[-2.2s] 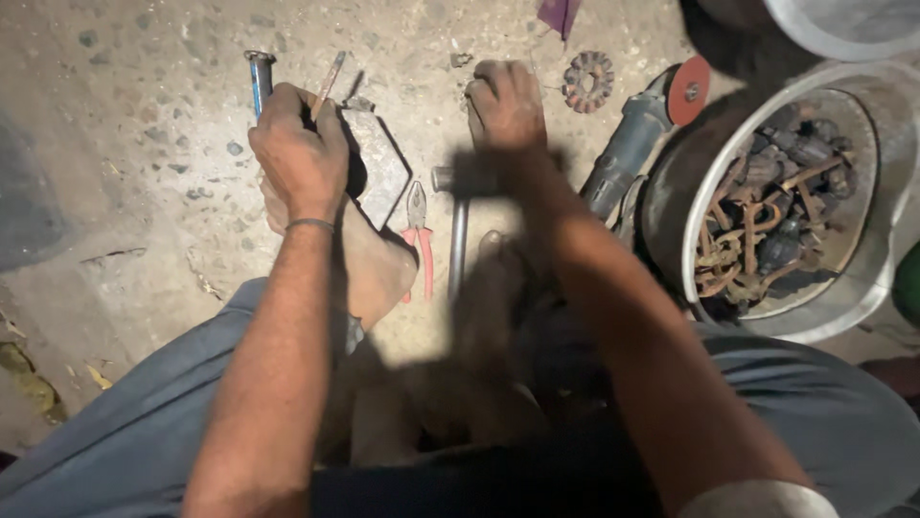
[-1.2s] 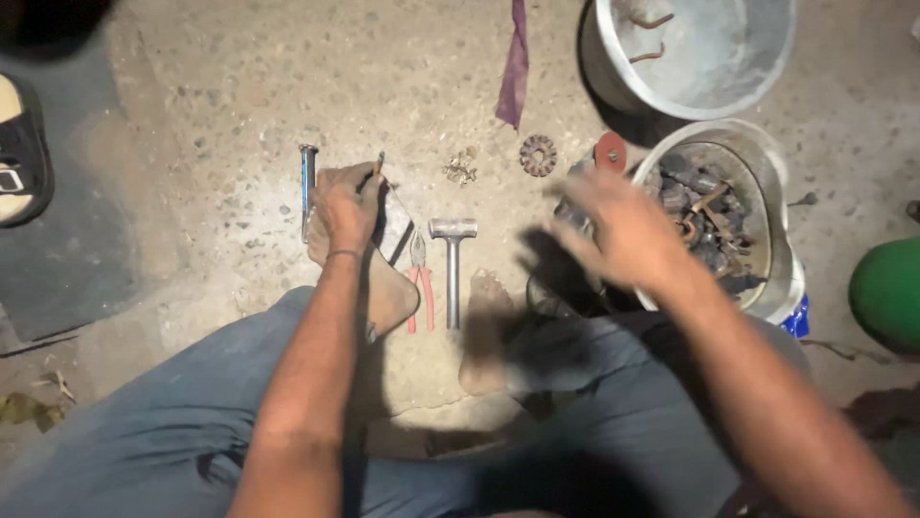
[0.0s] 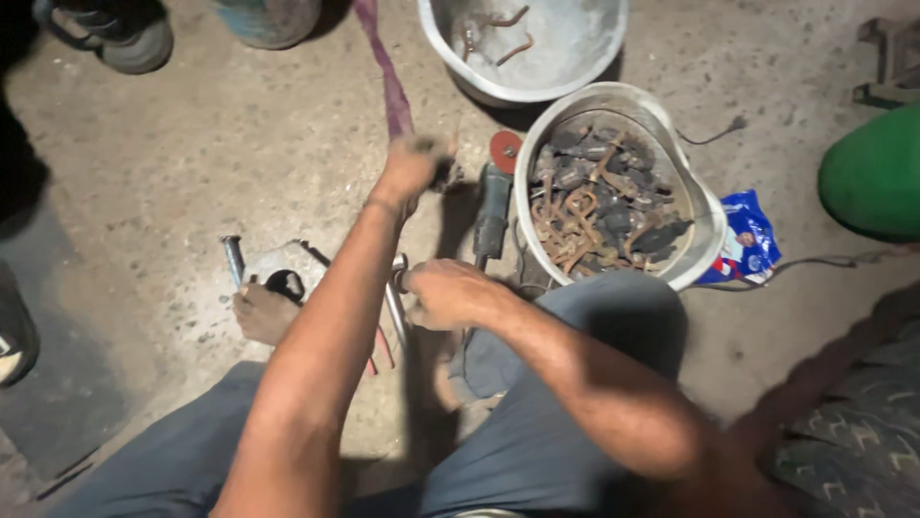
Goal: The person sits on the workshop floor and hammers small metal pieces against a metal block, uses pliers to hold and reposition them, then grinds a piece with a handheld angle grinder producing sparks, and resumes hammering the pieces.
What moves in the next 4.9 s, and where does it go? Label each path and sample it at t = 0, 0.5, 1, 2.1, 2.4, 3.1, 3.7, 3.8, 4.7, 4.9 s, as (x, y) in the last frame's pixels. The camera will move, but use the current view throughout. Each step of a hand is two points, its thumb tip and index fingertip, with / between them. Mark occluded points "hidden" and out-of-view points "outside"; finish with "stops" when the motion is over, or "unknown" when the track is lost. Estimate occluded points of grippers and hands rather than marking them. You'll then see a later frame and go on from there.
bent copper piece with terminal: hidden hidden hidden (656, 143) (505, 118) (331, 298) (355, 343) (348, 335) (293, 258) (285, 259)
left hand: (454, 145)/(455, 151) (337, 244)/(334, 244) (291, 303)/(276, 296) (303, 299)/(286, 294) (379, 235)/(378, 218) (292, 350)/(286, 271) (306, 326)/(320, 294) (308, 305)/(323, 282) (293, 270)/(298, 260) (284, 277)/(289, 267)
right hand: (416, 314)/(413, 295) (410, 305)/(410, 283) (529, 198)/(532, 147) (660, 143)/(659, 151) (563, 169)/(574, 164) (379, 274)/(379, 270) (380, 335)/(384, 321) (378, 338)/(381, 317) (401, 290)/(405, 274) (391, 298)/(395, 282)

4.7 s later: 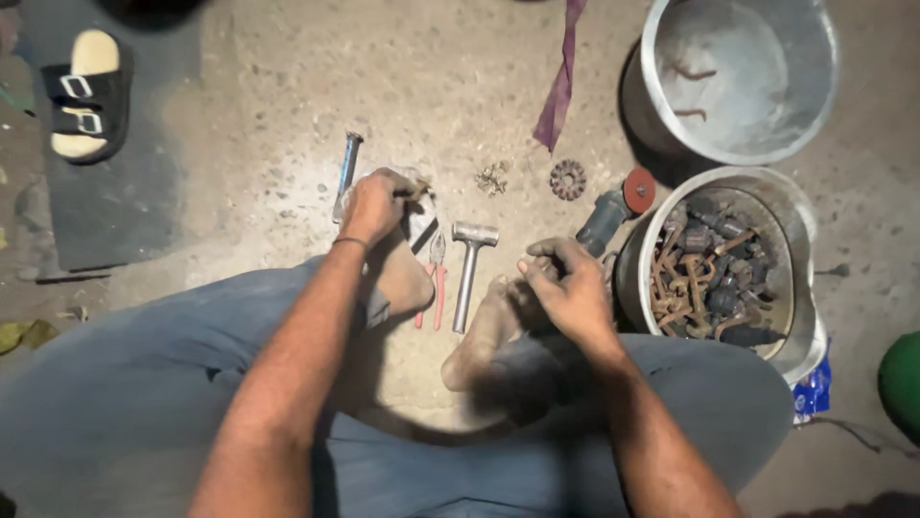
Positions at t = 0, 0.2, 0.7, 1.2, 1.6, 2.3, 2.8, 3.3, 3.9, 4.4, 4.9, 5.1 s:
red-handled pliers: (436, 270) (436, 270) (436, 270) (436, 270) (436, 270) (436, 270) (438, 267) (488, 229) (503, 230) (487, 241) (475, 249) (471, 252)
bent copper piece with terminal: (413, 187) (407, 185) (408, 189) (406, 187) (405, 194) (409, 197) (409, 192) (423, 124) (399, 169) (421, 197) (423, 206) (424, 209)
left hand: (406, 198)/(416, 191) (397, 200)/(407, 193) (383, 201)/(394, 195) (385, 200)/(393, 183) (387, 194)/(389, 183) (388, 195)/(389, 196) (391, 194)/(389, 193) (401, 116)/(396, 107) (375, 172)/(385, 158) (400, 193)/(409, 168) (418, 230)/(426, 195) (413, 217)/(420, 190)
right hand: (525, 266)/(535, 253) (506, 268)/(514, 256) (487, 287)/(496, 275) (486, 291)/(494, 277) (486, 295)/(492, 282) (458, 300)/(469, 291) (422, 288)/(446, 286) (506, 249)/(512, 242) (495, 269)/(495, 256) (492, 277)/(494, 247) (480, 282)/(492, 264) (472, 282)/(484, 271)

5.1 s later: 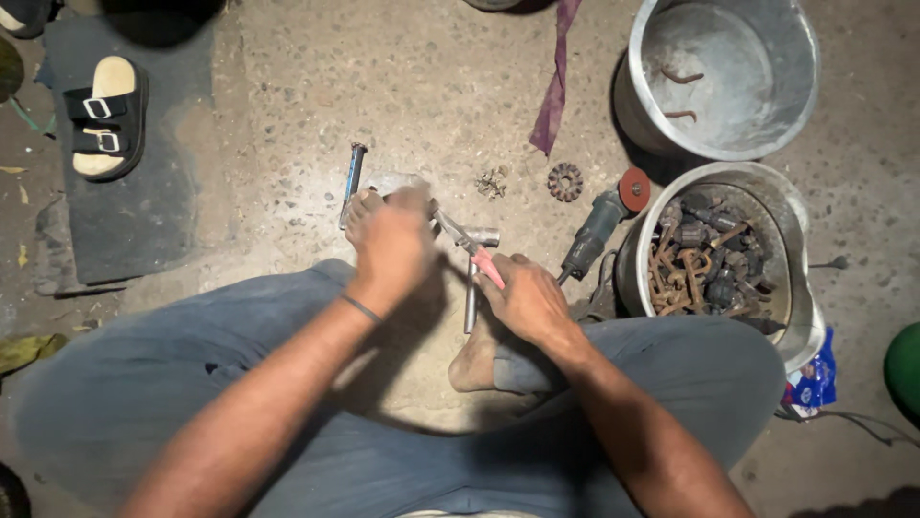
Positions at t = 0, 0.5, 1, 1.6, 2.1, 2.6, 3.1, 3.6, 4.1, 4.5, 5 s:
red-handled pliers: (476, 252) (504, 229) (519, 214) (499, 246) (454, 288) (423, 318) stops
bent copper piece with terminal: (430, 210) (391, 190) (394, 220) (399, 183) (408, 175) (408, 171) (403, 175) (399, 171) (401, 170) (402, 172) (408, 182)
left hand: (420, 218)/(426, 192) (375, 185)/(384, 182) (377, 202)/(381, 201) (388, 184)/(380, 174) (406, 191)/(397, 185) (403, 190)/(396, 184) (396, 194)/(390, 181) (404, 197)/(394, 182) (405, 196)/(394, 182) (403, 195)/(393, 186) (400, 191)/(395, 190)
right hand: (478, 280)/(489, 270) (501, 258)/(513, 263) (509, 233)/(524, 239) (498, 266)/(504, 280) (444, 309)/(453, 293) (390, 198)/(394, 204) (449, 250)/(460, 233) (457, 277)/(472, 262) (456, 278)/(470, 270) (457, 277)/(473, 270) (574, 233)/(609, 237)

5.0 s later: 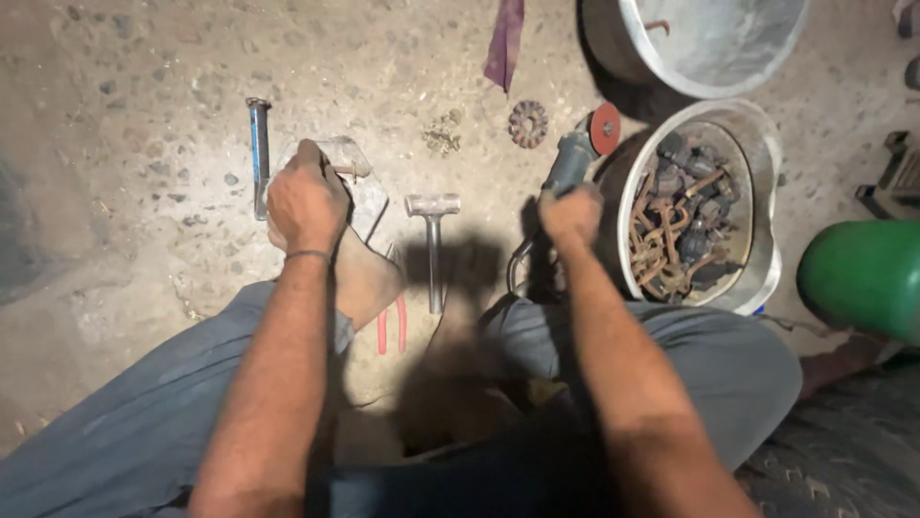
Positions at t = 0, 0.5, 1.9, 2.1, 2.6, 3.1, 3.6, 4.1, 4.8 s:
angle grinder with red disc: (574, 161) (566, 164) (738, 163) (722, 197) (609, 193) (524, 184) (446, 199) stops
bent copper piece with terminal: (344, 170) (344, 177) (333, 196) (333, 196) (343, 184) (344, 166) (336, 166) (327, 173) (331, 178)
left hand: (327, 161)/(320, 160) (332, 166)/(314, 158) (590, 275)/(615, 247) (605, 291)/(635, 253) (312, 161)/(285, 144) (327, 146)/(322, 143) (329, 160)/(335, 148) (334, 158)/(342, 148) (340, 154)/(345, 147)
right hand: (540, 184)/(577, 185) (545, 149)/(549, 166) (724, 179)/(700, 145) (703, 204)/(695, 165) (580, 205)/(588, 182) (504, 213)/(515, 194) (437, 227)/(449, 209) stops

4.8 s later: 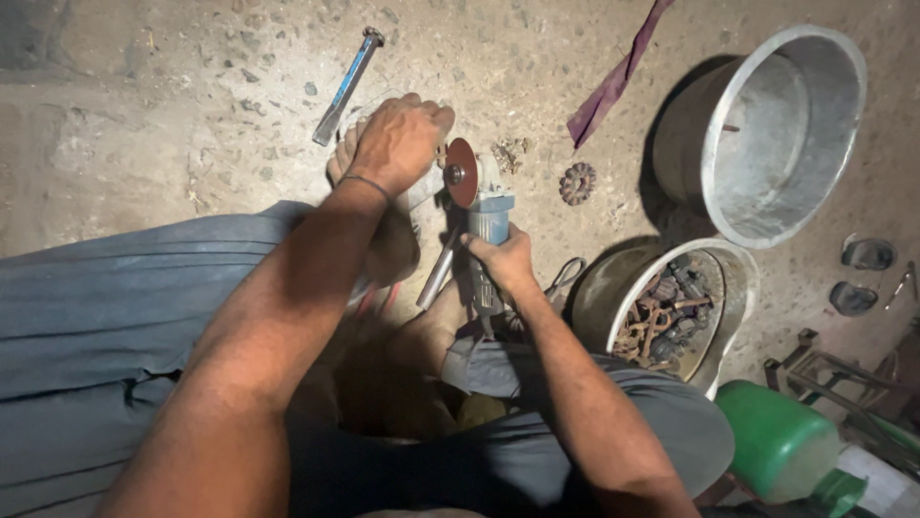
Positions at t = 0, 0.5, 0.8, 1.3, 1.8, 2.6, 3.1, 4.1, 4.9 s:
angle grinder with red disc: (486, 216) (483, 216) (483, 217) (482, 220) (481, 217) (481, 214) (477, 236) (483, 218) (487, 219)
bent copper piece with terminal: (441, 154) (440, 157) (441, 157) (440, 157) (439, 155) (437, 158) (425, 116) (440, 135) (435, 135)
left hand: (431, 131)/(437, 127) (435, 136)/(439, 133) (433, 134)/(440, 127) (429, 133)/(434, 130) (429, 135)/(433, 130) (428, 131)/(433, 125) (403, 96)/(411, 95) (417, 110)/(421, 113) (422, 107)/(427, 110)
right hand: (466, 237)/(478, 230) (462, 238)/(474, 231) (461, 239)/(473, 234) (459, 242)/(470, 236) (458, 237)/(468, 231) (457, 235)/(466, 229) (458, 257)/(466, 246) (461, 240)/(476, 233) (465, 241)/(477, 231)

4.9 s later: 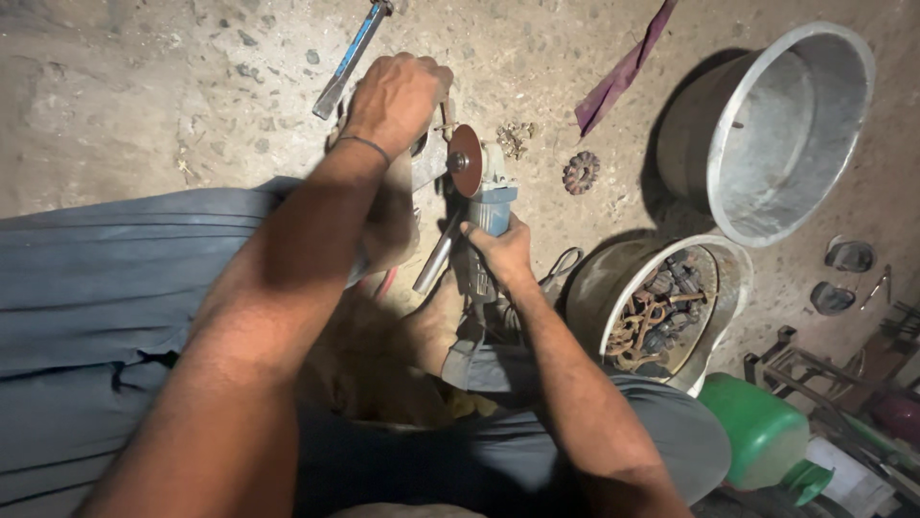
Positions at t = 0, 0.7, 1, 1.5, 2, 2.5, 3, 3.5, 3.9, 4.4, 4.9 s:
angle grinder with red disc: (489, 204) (489, 197) (486, 194) (486, 198) (485, 197) (486, 198) (483, 208) (589, 239) (556, 225) (545, 225) (507, 229)
left hand: (429, 83)/(433, 87) (430, 90)/(437, 91) (430, 94)/(436, 94) (429, 93)/(434, 95) (428, 95)/(433, 95) (429, 94)/(433, 95) (430, 90)/(430, 94) (443, 92)/(423, 92) (445, 101)/(443, 90) (447, 98)/(448, 93) (426, 78)/(436, 70)
right hand: (465, 226)/(478, 216) (466, 219)/(475, 213) (461, 213)/(470, 208) (459, 217)/(471, 210) (457, 216)/(466, 213) (458, 217)/(467, 217) (460, 226)/(472, 222) (553, 255)/(564, 242) (527, 240)/(536, 226) (518, 243)/(527, 231) (483, 250)/(496, 241)

